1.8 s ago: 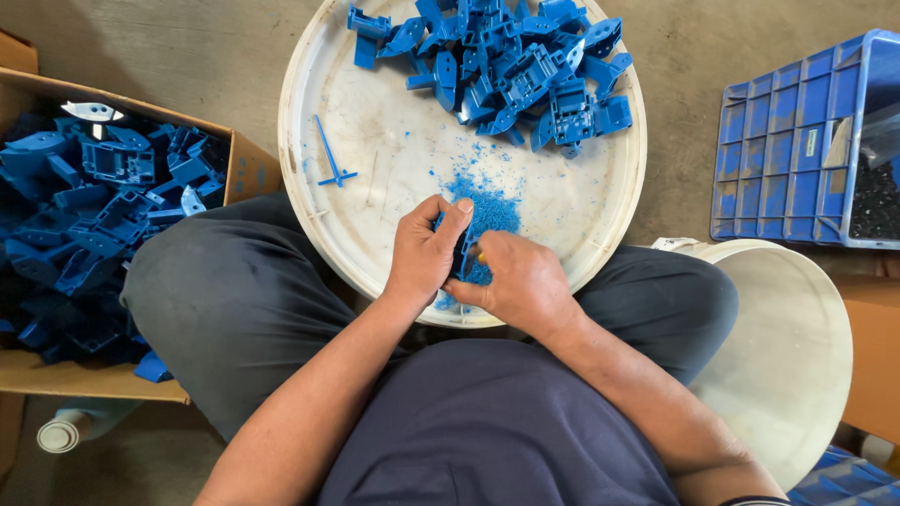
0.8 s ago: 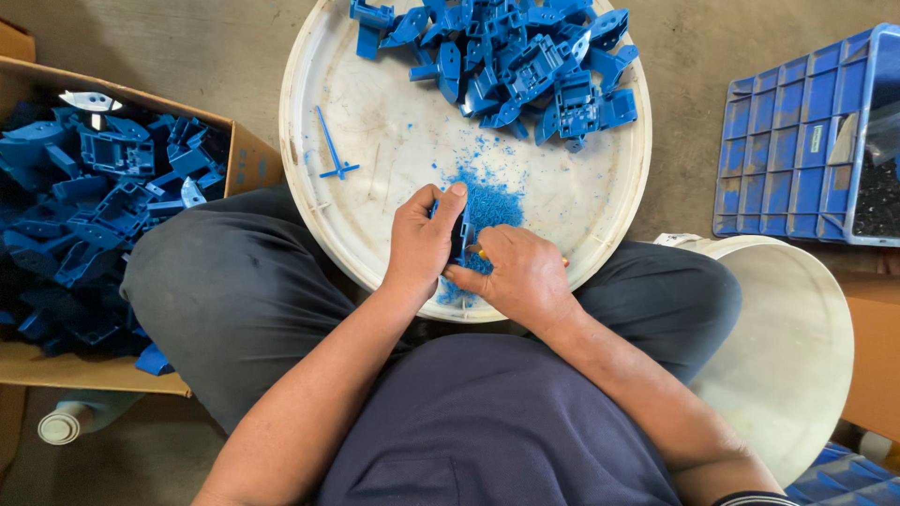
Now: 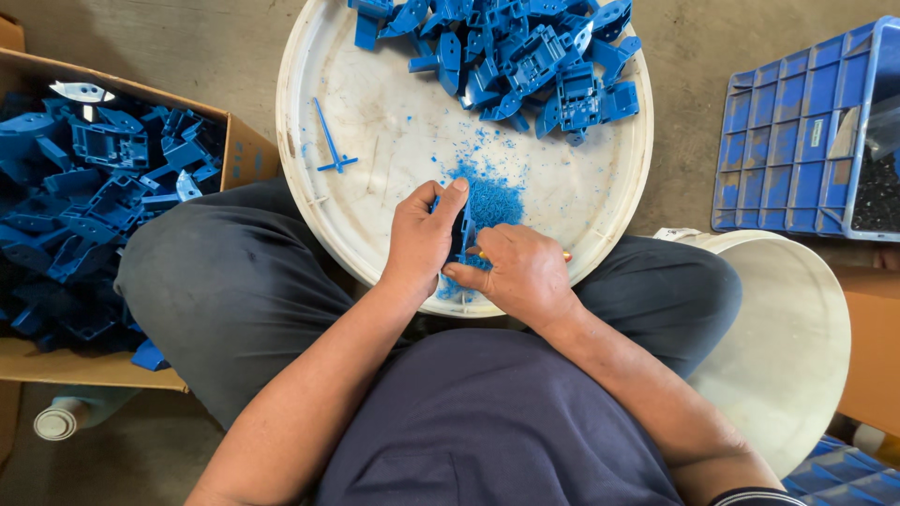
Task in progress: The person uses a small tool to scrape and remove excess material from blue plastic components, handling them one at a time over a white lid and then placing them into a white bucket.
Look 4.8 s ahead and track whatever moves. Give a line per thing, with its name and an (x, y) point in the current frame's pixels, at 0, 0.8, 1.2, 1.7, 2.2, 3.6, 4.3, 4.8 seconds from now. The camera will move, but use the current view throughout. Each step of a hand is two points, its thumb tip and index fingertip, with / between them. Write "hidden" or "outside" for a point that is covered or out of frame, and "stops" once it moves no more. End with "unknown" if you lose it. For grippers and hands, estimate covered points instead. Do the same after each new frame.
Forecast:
yellow-handled scraping knife: (484, 252) (496, 238) (494, 246) (510, 218) (496, 223) (489, 241) (488, 264) (499, 235)
left hand: (461, 183)/(454, 214) (424, 178)/(438, 198) (424, 178)/(438, 201) (442, 179)/(449, 204) (458, 186)/(459, 211) (447, 177)/(445, 207) stops
right hand: (449, 273)/(487, 259) (457, 247)/(496, 252) (459, 243)/(491, 257) (498, 213)/(507, 212) (477, 219)/(492, 217) (448, 265)/(476, 235) (453, 280)/(485, 273) (481, 232)/(489, 231)

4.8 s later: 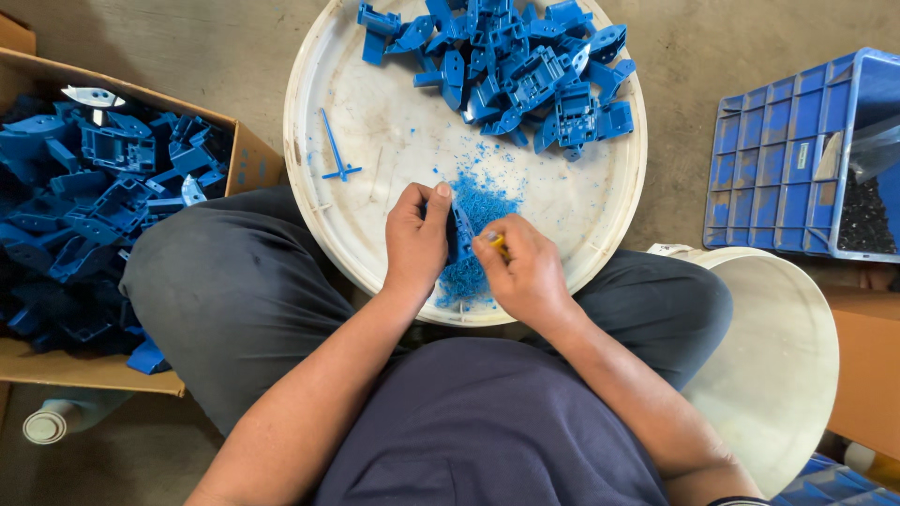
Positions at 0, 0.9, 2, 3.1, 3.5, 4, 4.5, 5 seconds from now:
blue plastic component: (458, 233) (455, 235) (457, 227) (466, 250) (465, 254) (467, 252) (463, 249) (466, 237)
yellow-handled scraping knife: (498, 243) (491, 250) (500, 241) (494, 241) (491, 244) (490, 253) (485, 267) (506, 244)
left hand: (445, 185)/(445, 212) (432, 183)/(446, 205) (471, 203)/(450, 205) (463, 204)/(457, 217) (466, 207)/(457, 218) (463, 209)/(453, 213) (460, 204)/(451, 209) (450, 205)/(463, 208)
right hand: (480, 240)/(489, 239) (457, 270)/(485, 249) (476, 244)/(483, 252) (454, 291)/(486, 243) (450, 293)/(487, 244) (449, 287)/(489, 258) (448, 281)/(491, 277) (481, 248)/(485, 240)

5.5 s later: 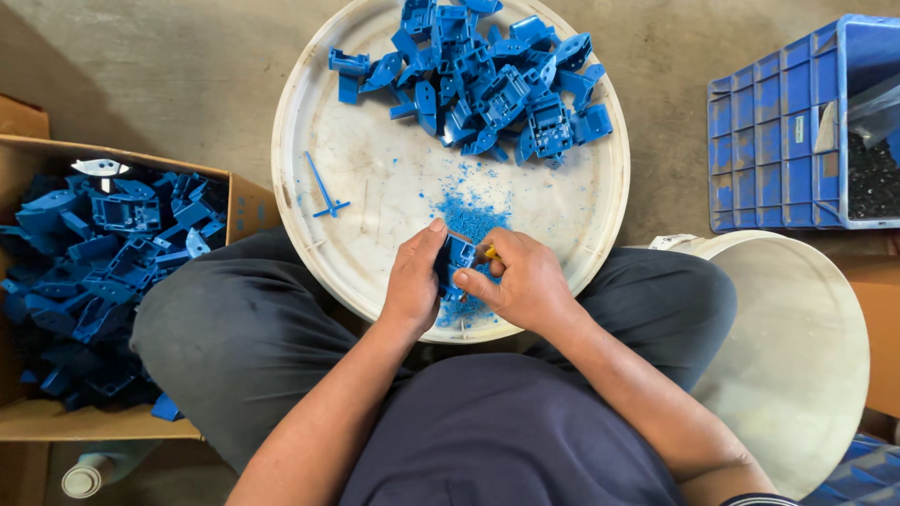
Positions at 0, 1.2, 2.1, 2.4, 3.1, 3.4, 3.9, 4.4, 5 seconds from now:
yellow-handled scraping knife: (489, 253) (490, 256) (484, 256) (483, 261) (481, 250) (480, 252) (478, 268) (482, 254) (483, 264)
left hand: (436, 224)/(462, 249) (441, 225)/(466, 254) (444, 223)/(453, 256) (444, 223)/(446, 258) (430, 220)/(438, 257) (432, 219)/(443, 252) (434, 218)/(439, 253) (443, 229)/(441, 228) (452, 249)/(444, 239)
right hand: (457, 281)/(488, 261) (451, 283)/(490, 262) (450, 282)/(486, 261) (455, 275)/(485, 268) (447, 278)/(476, 247) (448, 280)/(479, 253) (452, 279)/(483, 274) (450, 274)/(477, 255) (450, 277)/(485, 272)

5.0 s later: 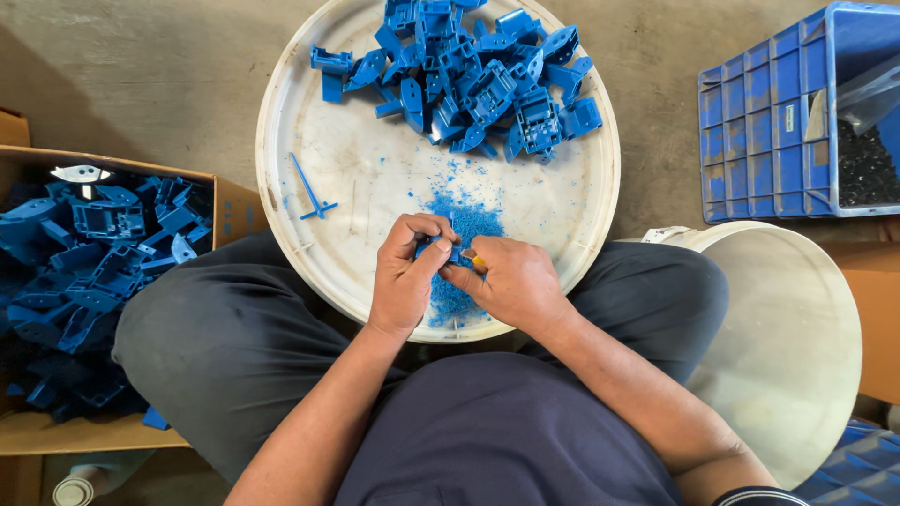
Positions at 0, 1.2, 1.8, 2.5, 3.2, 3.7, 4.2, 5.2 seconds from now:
left hand: (446, 247)/(439, 238) (446, 226)/(446, 247) (452, 225)/(444, 246) (441, 223)/(436, 250) stops
right hand: (445, 276)/(481, 269) (441, 291)/(472, 250) (447, 286)/(490, 279) (438, 306)/(471, 258) (437, 315)/(471, 259) (434, 303)/(467, 266) stops

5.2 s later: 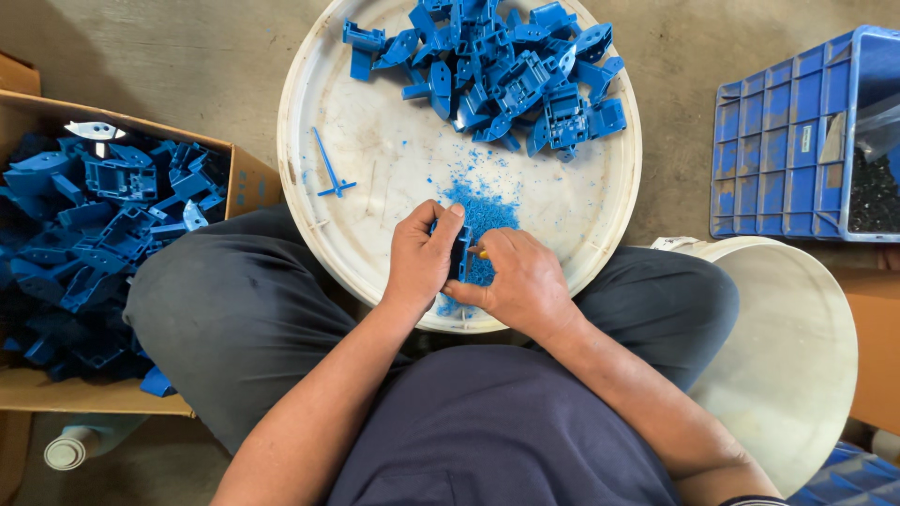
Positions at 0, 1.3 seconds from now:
right hand: (448, 287)/(482, 255) (447, 283)/(485, 273)

